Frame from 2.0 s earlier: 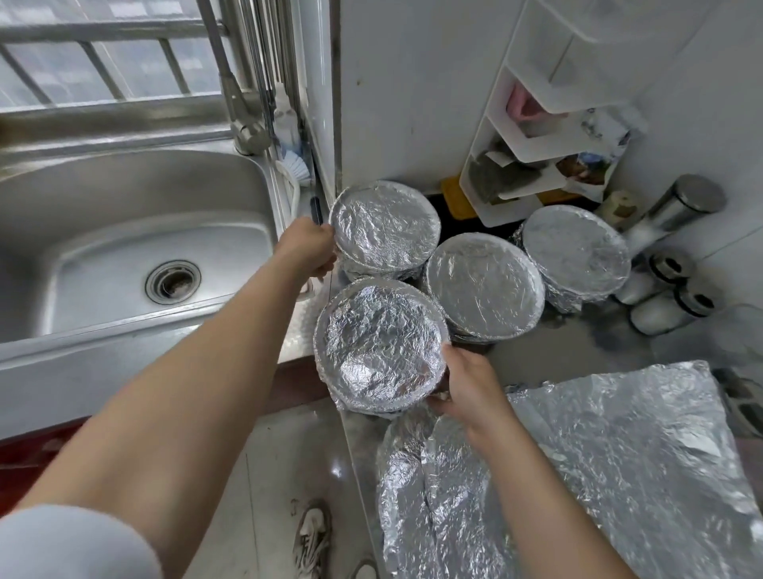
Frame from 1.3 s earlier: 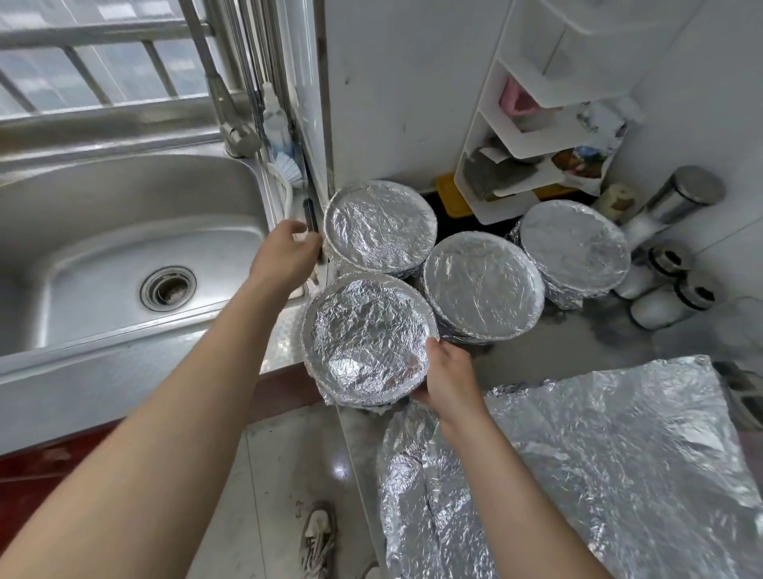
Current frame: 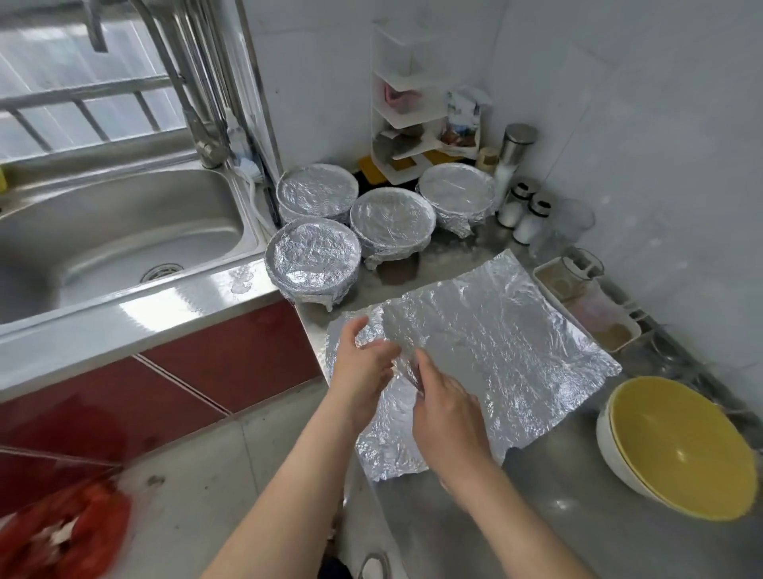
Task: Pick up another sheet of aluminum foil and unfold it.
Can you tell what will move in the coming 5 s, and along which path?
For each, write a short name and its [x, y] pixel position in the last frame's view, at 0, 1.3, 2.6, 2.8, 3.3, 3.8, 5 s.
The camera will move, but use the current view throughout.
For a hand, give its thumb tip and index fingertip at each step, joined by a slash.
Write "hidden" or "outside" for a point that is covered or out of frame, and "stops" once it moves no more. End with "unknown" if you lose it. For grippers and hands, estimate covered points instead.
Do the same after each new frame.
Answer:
folded aluminum foil sheet: [477, 352] [457, 343] [448, 344] [446, 343] [452, 343] [444, 349] [436, 358]
left hand: [397, 349]/[377, 319] [342, 381]/[357, 370] [321, 377]/[328, 372] [318, 379]/[325, 372] [329, 366]/[308, 348] [371, 382]/[363, 335] [310, 320]/[326, 290]
right hand: [421, 388]/[421, 336] [458, 458]/[447, 385] [485, 450]/[491, 448] [491, 452]/[491, 448] [499, 448]/[500, 451] [449, 481]/[457, 422] [550, 400]/[551, 401]

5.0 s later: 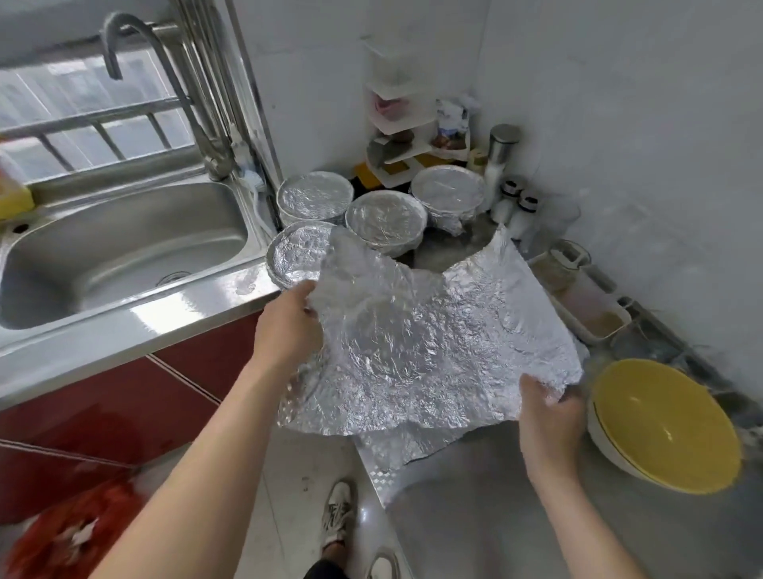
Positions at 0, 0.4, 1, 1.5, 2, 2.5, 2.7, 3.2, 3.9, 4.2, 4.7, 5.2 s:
folded aluminum foil sheet: [423, 344] [434, 316] [440, 343] [442, 377] [446, 369] [448, 361] [447, 360] [444, 361] stops
left hand: [304, 310]/[320, 283] [387, 381]/[424, 321] [352, 408]/[366, 390] [355, 434]/[374, 418] [365, 424]/[377, 411] [373, 401]/[360, 417] [373, 404]/[352, 398] [440, 410]/[429, 359] [440, 416]/[427, 367] [440, 415]/[428, 366] [445, 411]/[431, 363] [450, 416]/[430, 368]
right hand: [527, 377]/[527, 377] [450, 407]/[465, 390] [502, 397]/[529, 348] [538, 440]/[526, 421] [526, 432]/[523, 437] [519, 409]/[531, 419] [519, 407]/[538, 396] [514, 403]/[528, 383] [517, 412]/[526, 423] [518, 414]/[523, 415] [519, 410]/[524, 413] [464, 400]/[460, 394]

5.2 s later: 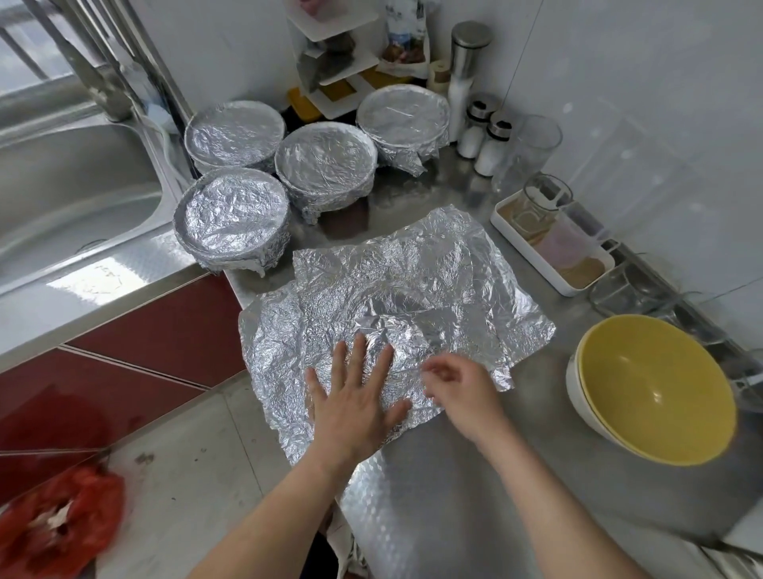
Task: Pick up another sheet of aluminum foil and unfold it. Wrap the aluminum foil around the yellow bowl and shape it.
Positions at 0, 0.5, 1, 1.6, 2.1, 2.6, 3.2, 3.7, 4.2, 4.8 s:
folded aluminum foil sheet: [397, 332] [390, 329] [388, 327] [420, 329] [428, 306] [390, 303] [399, 324] [392, 348] [395, 342] [386, 341]
large aluminum foil sheet: [274, 346] [274, 346] [274, 334] [345, 345] [329, 245] [357, 176] [371, 212] stops
left hand: [410, 395]/[386, 341] [404, 397]/[366, 334] [358, 401]/[314, 330] [302, 362]/[284, 356] [262, 263]/[265, 250] [234, 209]/[206, 195] [401, 401]/[393, 357] [389, 420]/[387, 377] [373, 433]/[376, 427] [379, 429]/[372, 425]
right hand: [424, 377]/[420, 370] [469, 370]/[453, 368] [464, 375]/[456, 370] [460, 364]/[529, 331] [450, 354]/[522, 318] [463, 348]/[478, 340] [477, 356]/[498, 342] [424, 401]/[440, 352] [423, 436]/[406, 406] [455, 403]/[448, 402]

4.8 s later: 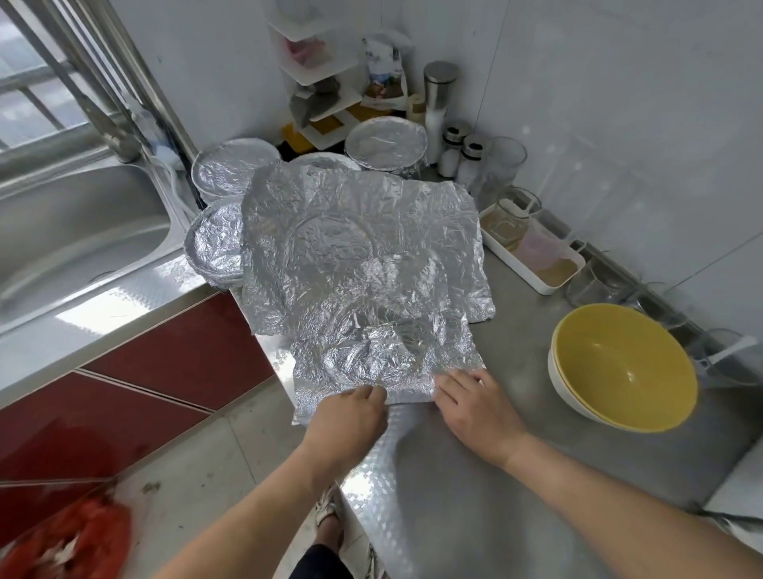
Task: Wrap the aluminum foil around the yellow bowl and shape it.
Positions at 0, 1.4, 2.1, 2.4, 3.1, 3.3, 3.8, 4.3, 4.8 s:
folded aluminum foil sheet: [381, 343] [369, 267] [344, 132] [418, 180] [435, 353] [437, 353] [431, 353] [420, 375] [411, 386]
yellow bowl: [625, 367] [620, 340] [438, 329] [435, 347] hidden hidden hidden hidden hidden
left hand: [379, 425]/[372, 419] [357, 300]/[369, 260] [326, 171]/[287, 95] [349, 295]/[325, 233] [359, 356]/[302, 332] [361, 361]/[305, 335] [381, 366]/[384, 367] [367, 395]/[359, 402] [315, 417]/[283, 378]
right hand: [448, 396]/[442, 396] [564, 329]/[571, 367] [418, 390]/[420, 404] [407, 404]/[418, 365] [477, 378]/[491, 363] [485, 389]/[493, 375] [493, 363]/[489, 354] [474, 393]/[480, 382] [490, 384]/[507, 362]

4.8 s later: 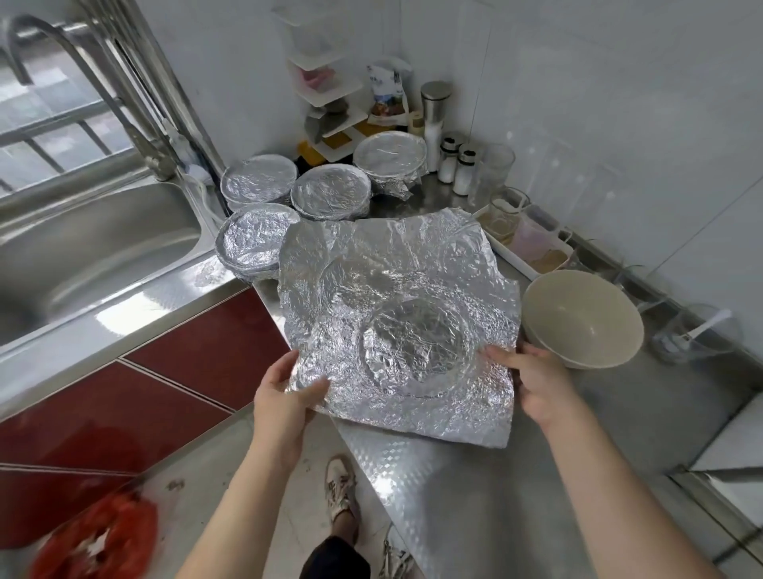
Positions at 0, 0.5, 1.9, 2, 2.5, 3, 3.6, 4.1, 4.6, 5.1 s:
left hand: [328, 382]/[300, 350] [421, 441]/[438, 376] [418, 423]/[415, 413] [413, 416]/[411, 409] [407, 416]/[407, 409] [345, 390]/[308, 366] [376, 391]/[377, 367] [407, 407]/[407, 399] [413, 410]/[408, 400] [428, 406]/[413, 419]
right hand: [478, 347]/[500, 339] [474, 350]/[484, 337] [460, 351]/[486, 337] [459, 354]/[481, 340] [453, 350]/[473, 336] [453, 343]/[475, 318] [464, 337]/[493, 316] [460, 336]/[496, 311] [432, 406]/[431, 402] [440, 396]/[439, 404]

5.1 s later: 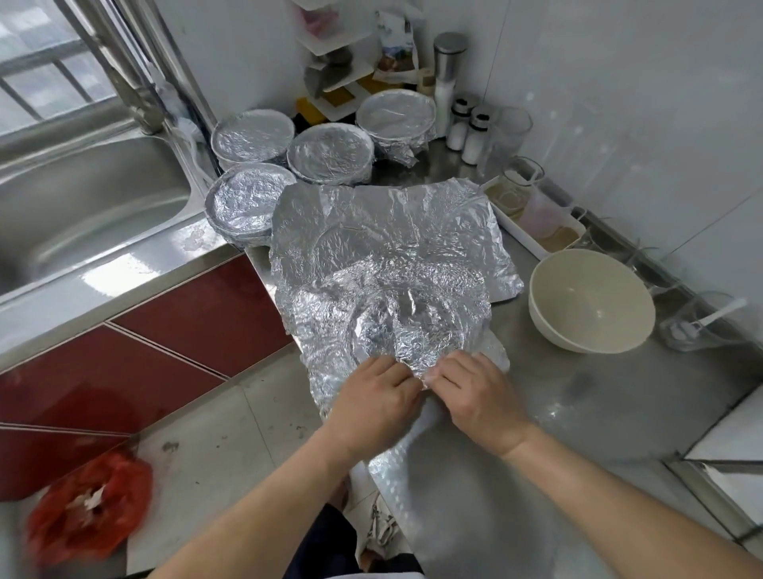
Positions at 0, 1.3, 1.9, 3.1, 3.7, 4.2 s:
left hand: [425, 385]/[409, 397] [411, 397]/[410, 388] [455, 382]/[451, 384] [458, 390]/[451, 383] [425, 399]/[428, 368] [425, 393]/[420, 393]
right hand: [438, 375]/[437, 383] [432, 391]/[428, 388] [484, 362]/[469, 364] [489, 362]/[470, 367] [454, 387]/[449, 375] [463, 379]/[450, 385]

